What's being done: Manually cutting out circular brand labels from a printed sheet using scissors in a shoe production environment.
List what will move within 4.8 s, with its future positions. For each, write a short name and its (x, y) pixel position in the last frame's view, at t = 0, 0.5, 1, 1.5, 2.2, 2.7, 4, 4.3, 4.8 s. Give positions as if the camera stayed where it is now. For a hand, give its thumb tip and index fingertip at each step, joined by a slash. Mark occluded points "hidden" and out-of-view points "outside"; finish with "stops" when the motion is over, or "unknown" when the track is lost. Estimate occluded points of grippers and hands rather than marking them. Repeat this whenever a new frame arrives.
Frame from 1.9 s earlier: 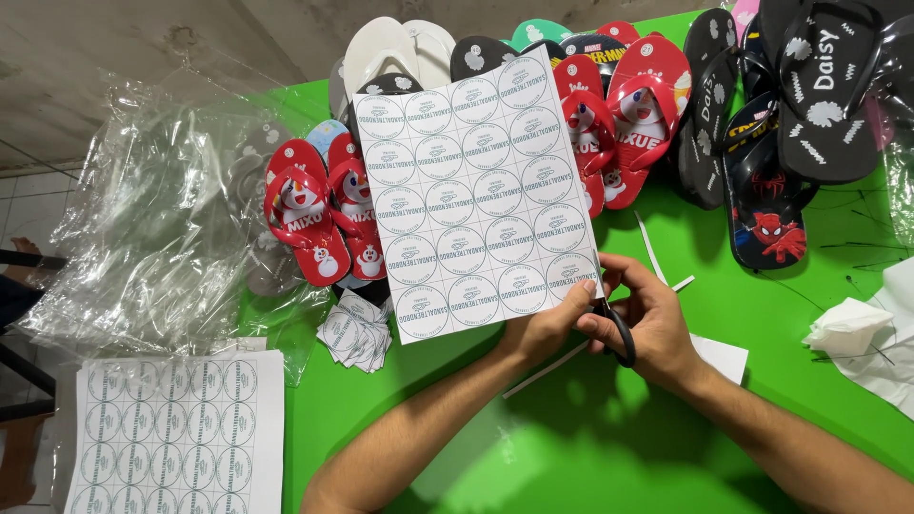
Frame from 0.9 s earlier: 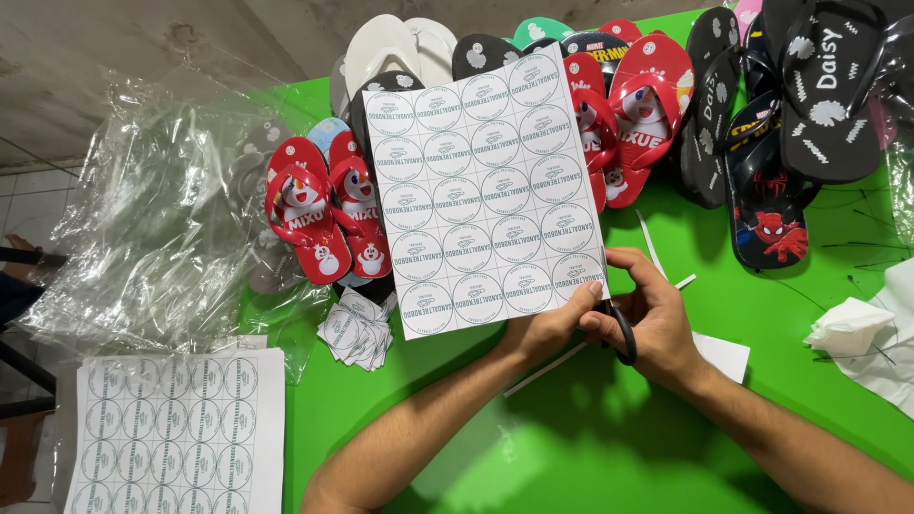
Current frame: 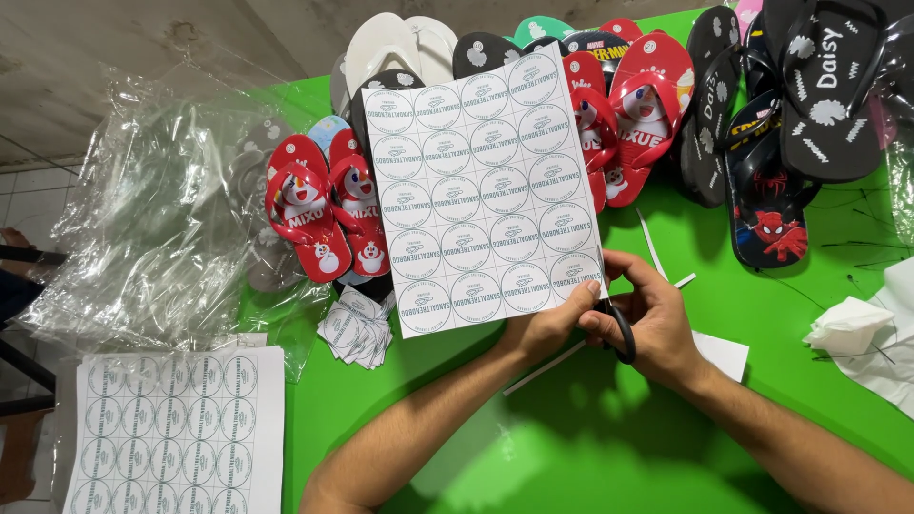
left hand: (602, 270)/(602, 296) (595, 268)/(595, 290) (588, 257)/(580, 260) (591, 262)/(585, 261) (605, 261)/(594, 264) (601, 262)/(590, 260) (610, 265)/(599, 266) stops

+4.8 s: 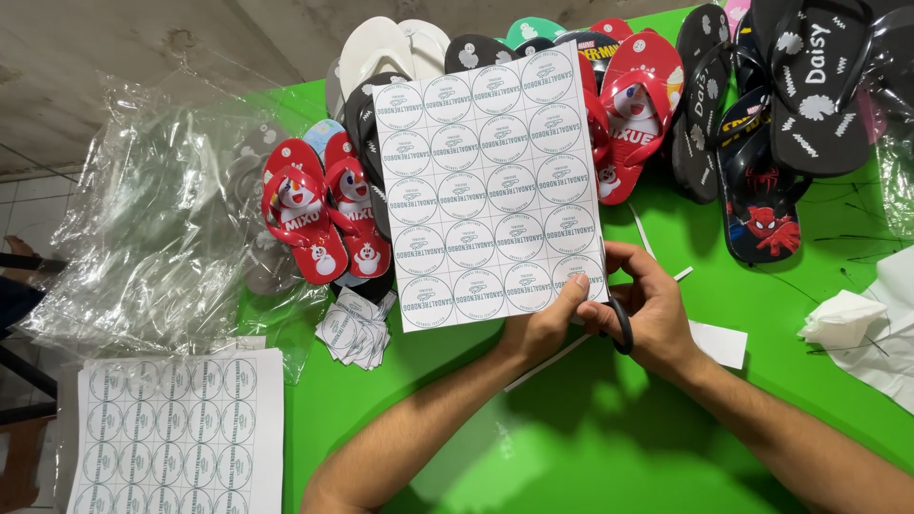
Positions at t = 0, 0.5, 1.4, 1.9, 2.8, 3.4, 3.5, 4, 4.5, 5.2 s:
left hand: (598, 262)/(588, 269) (607, 272)/(600, 290) (598, 259)/(595, 280) (598, 257)/(592, 277) (609, 278)/(602, 291) (611, 277)/(601, 288) (607, 275)/(599, 288) (607, 276)/(602, 295) (605, 276)/(599, 291) (607, 278)/(601, 302)

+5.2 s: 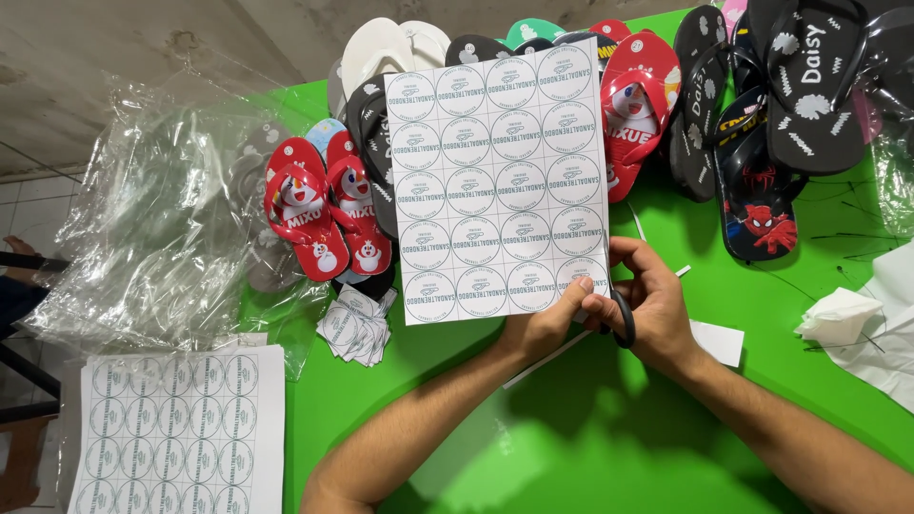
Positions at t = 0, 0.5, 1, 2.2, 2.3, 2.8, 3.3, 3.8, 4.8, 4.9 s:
left hand: (605, 276)/(600, 300) (603, 279)/(602, 302) (602, 281)/(599, 304) (601, 274)/(605, 306) (600, 275)/(600, 306) (602, 275)/(604, 320) (593, 272)/(599, 318) (605, 282)/(607, 313) stops

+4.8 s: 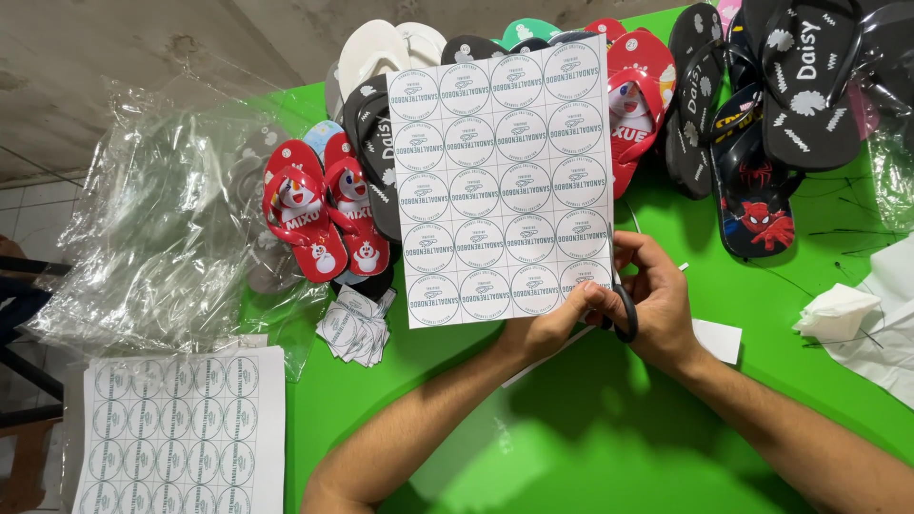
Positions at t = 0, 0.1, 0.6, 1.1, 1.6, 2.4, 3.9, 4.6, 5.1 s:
left hand: (602, 277)/(605, 308) (599, 275)/(605, 309) (596, 273)/(604, 306) (617, 279)/(615, 303) (619, 275)/(619, 278) (609, 261)/(619, 267) (611, 275)/(614, 300) (607, 270)/(606, 298) (607, 286)/(599, 316)

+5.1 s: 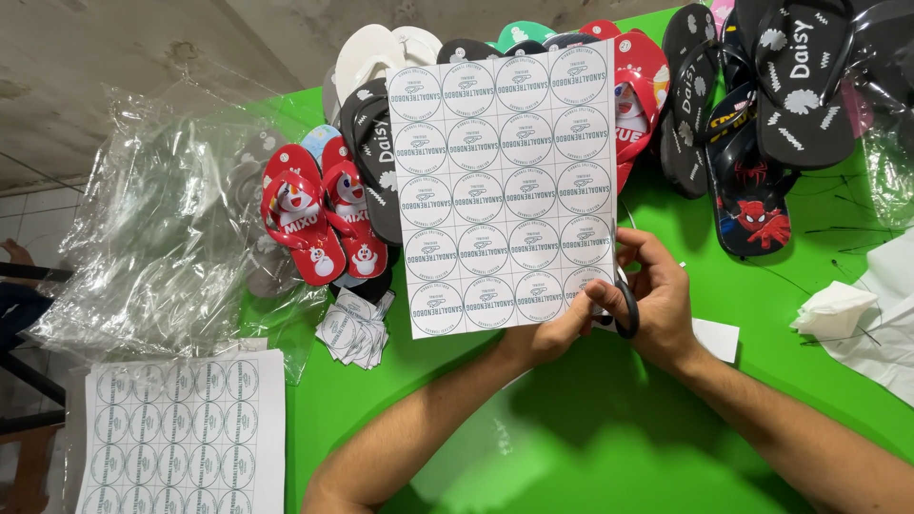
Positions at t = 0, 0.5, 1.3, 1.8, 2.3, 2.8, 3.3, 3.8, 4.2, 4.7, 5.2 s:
left hand: (604, 286)/(596, 315) (601, 283)/(593, 327) (600, 281)/(594, 326) (604, 282)/(598, 327) (605, 290)/(599, 332) stops

